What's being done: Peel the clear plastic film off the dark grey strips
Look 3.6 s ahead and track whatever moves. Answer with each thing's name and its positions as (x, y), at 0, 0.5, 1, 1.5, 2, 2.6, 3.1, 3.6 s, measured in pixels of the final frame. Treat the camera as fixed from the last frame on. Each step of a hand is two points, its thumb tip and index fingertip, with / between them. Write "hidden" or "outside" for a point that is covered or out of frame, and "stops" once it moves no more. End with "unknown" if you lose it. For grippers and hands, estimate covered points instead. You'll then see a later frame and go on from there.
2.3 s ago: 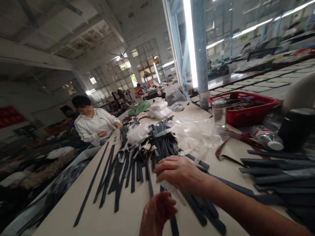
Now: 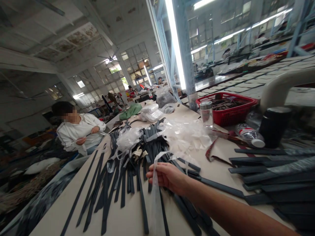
clear plastic film sleeve: (156, 193) outside outside outside outside outside outside outside
dark grey strip: (164, 213) (164, 213) (157, 218) (122, 234) (124, 225) (124, 224) (126, 225) (127, 225)
right hand: (152, 167)/(149, 171) (161, 163)/(157, 165) (157, 205)/(159, 211) (133, 220)/(139, 223) (133, 216)/(138, 220) (135, 214)/(140, 219) (134, 219)/(138, 221) (135, 217)/(140, 221)

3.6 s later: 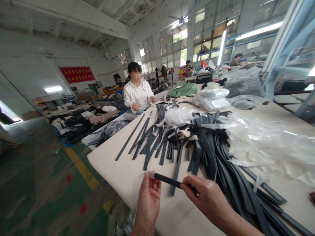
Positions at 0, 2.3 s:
clear plastic film sleeve: (138, 187) (71, 199)
dark grey strip: (175, 183) (135, 204)
left hand: (147, 175)/(148, 173) (131, 198)/(132, 196)
right hand: (184, 184)/(185, 189) (149, 203)/(153, 209)

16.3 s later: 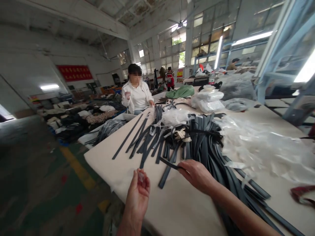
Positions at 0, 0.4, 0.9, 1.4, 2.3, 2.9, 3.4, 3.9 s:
clear plastic film sleeve: (140, 177) (134, 181) (125, 191) (109, 198) (110, 195) (106, 197) (105, 201) (114, 197)
dark grey strip: (174, 166) (162, 188) (167, 186) (161, 192) (156, 195) (156, 199) (158, 195) (161, 193)
left hand: (137, 174)/(138, 171) (138, 175)/(138, 172) (140, 182)/(140, 179) (141, 186)/(141, 182) (145, 191)/(147, 188) (141, 194)/(142, 191) (137, 192)/(138, 190) (140, 191)/(139, 188)
right hand: (180, 169)/(181, 174) (168, 189)/(174, 199) (173, 188)/(167, 178) (172, 189)/(176, 195) (163, 197)/(171, 208) (166, 199)/(173, 208) (170, 196)/(177, 205) (171, 193)/(178, 203)

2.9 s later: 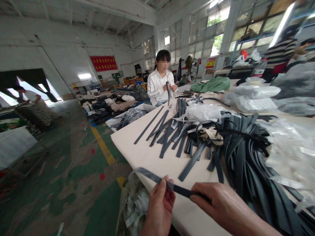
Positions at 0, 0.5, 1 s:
clear plastic film sleeve: (133, 174) (132, 177) (140, 176)
dark grey strip: (180, 190) (181, 187) (185, 186)
right hand: (192, 194)/(199, 204) (197, 192)/(205, 203) (199, 190)/(206, 202)

